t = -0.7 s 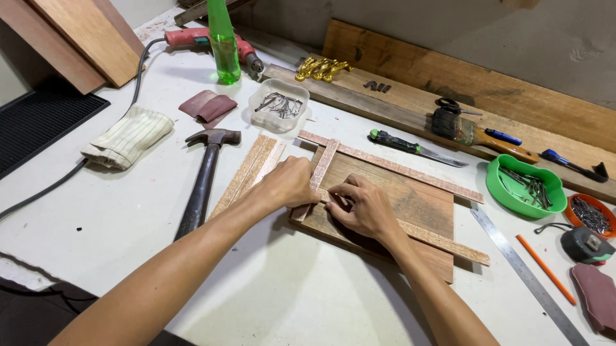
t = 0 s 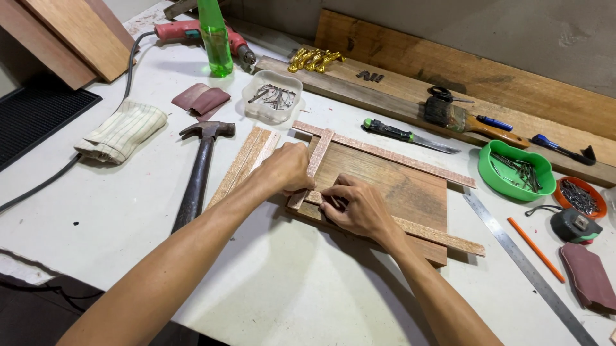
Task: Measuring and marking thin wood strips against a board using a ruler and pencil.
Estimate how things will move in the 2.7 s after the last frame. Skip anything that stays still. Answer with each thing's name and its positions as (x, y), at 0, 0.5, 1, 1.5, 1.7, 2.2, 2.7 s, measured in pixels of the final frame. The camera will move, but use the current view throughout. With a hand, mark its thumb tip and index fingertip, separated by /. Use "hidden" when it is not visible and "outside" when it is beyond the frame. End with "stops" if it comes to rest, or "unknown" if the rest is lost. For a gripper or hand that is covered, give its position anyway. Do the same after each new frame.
long thin wood strip: (390, 220) (387, 231) (387, 239) (384, 236) (383, 233) stops
left hand: (310, 185)/(297, 183) (308, 185)/(301, 176) (307, 181)/(303, 173) (307, 182)/(303, 172) (309, 185)/(303, 169) (313, 185)/(311, 162) (311, 185)/(310, 163)
right hand: (324, 204)/(325, 194) (319, 213)/(315, 200) (317, 215)/(315, 202) (314, 214)/(312, 200) stops

